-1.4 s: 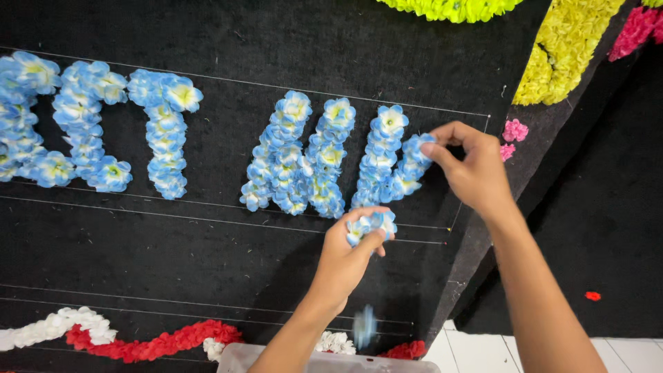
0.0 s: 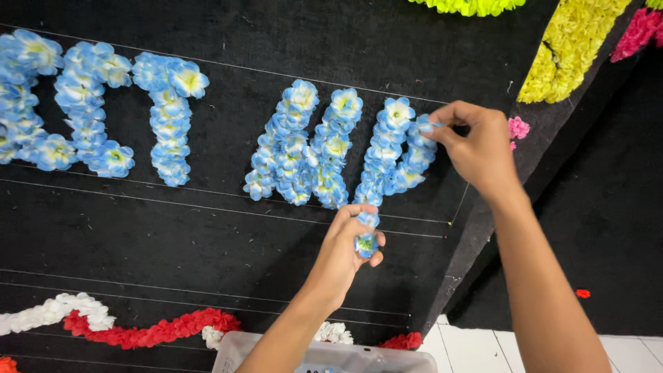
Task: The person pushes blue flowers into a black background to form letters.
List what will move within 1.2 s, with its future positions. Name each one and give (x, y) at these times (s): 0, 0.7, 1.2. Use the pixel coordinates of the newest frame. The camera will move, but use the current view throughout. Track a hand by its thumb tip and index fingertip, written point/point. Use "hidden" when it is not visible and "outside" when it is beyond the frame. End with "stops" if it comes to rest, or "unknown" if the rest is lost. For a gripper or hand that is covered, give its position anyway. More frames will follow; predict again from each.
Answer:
bunch of blue flowers: (366, 234) (353, 246) (362, 223)
blue flower: hidden (414, 171) (419, 116)
left hand: (369, 228)/(377, 217) (365, 245)/(358, 221) (369, 230)/(363, 223)
right hand: (425, 134)/(428, 129) (418, 179)/(421, 174) (421, 124)/(426, 125)

